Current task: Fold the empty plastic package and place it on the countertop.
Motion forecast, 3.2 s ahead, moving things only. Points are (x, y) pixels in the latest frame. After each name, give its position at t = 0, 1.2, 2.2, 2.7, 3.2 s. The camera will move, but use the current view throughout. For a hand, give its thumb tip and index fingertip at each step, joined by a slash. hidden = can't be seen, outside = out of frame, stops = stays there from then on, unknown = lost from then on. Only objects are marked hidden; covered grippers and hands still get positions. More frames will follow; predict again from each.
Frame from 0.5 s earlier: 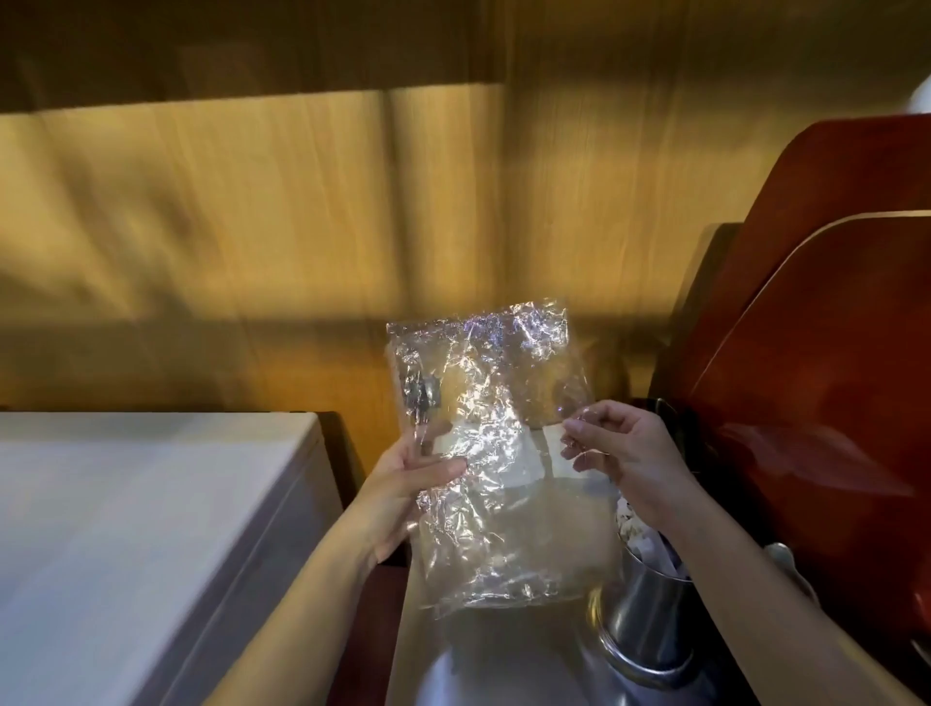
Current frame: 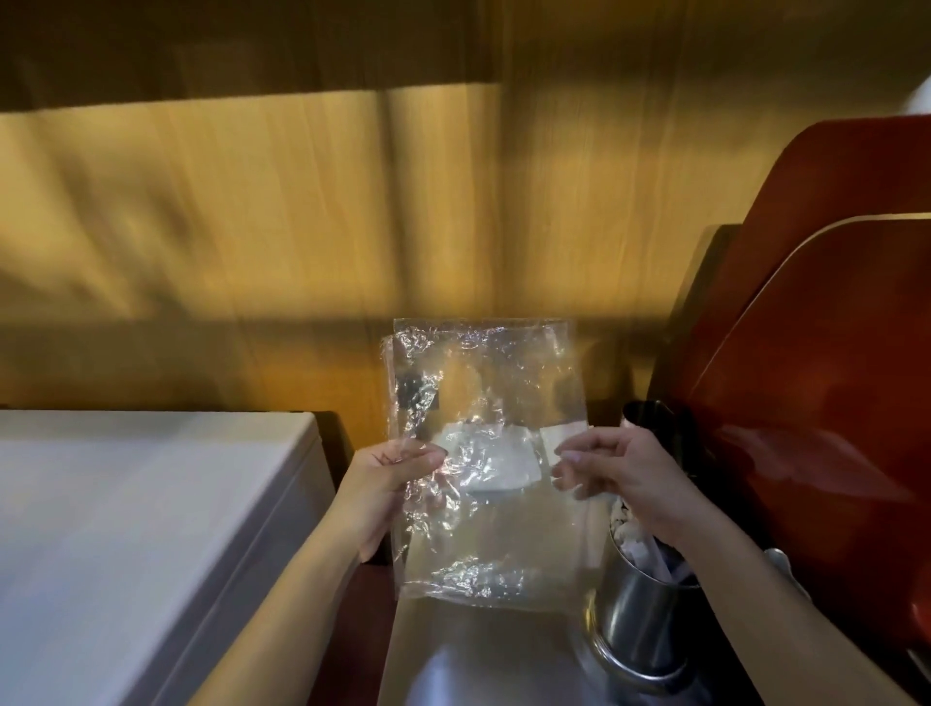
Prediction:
clear plastic package: (489, 463) (549, 568) (485, 525) (479, 590) (485, 557)
left hand: (444, 463)/(444, 460) (421, 480)/(448, 477) (458, 480)/(446, 488) (438, 573)/(425, 548) (462, 554)/(452, 536)
right hand: (562, 456)/(555, 451) (592, 490)/(599, 476) (536, 484)/(551, 453) (523, 538)/(528, 527) (506, 541)/(516, 532)

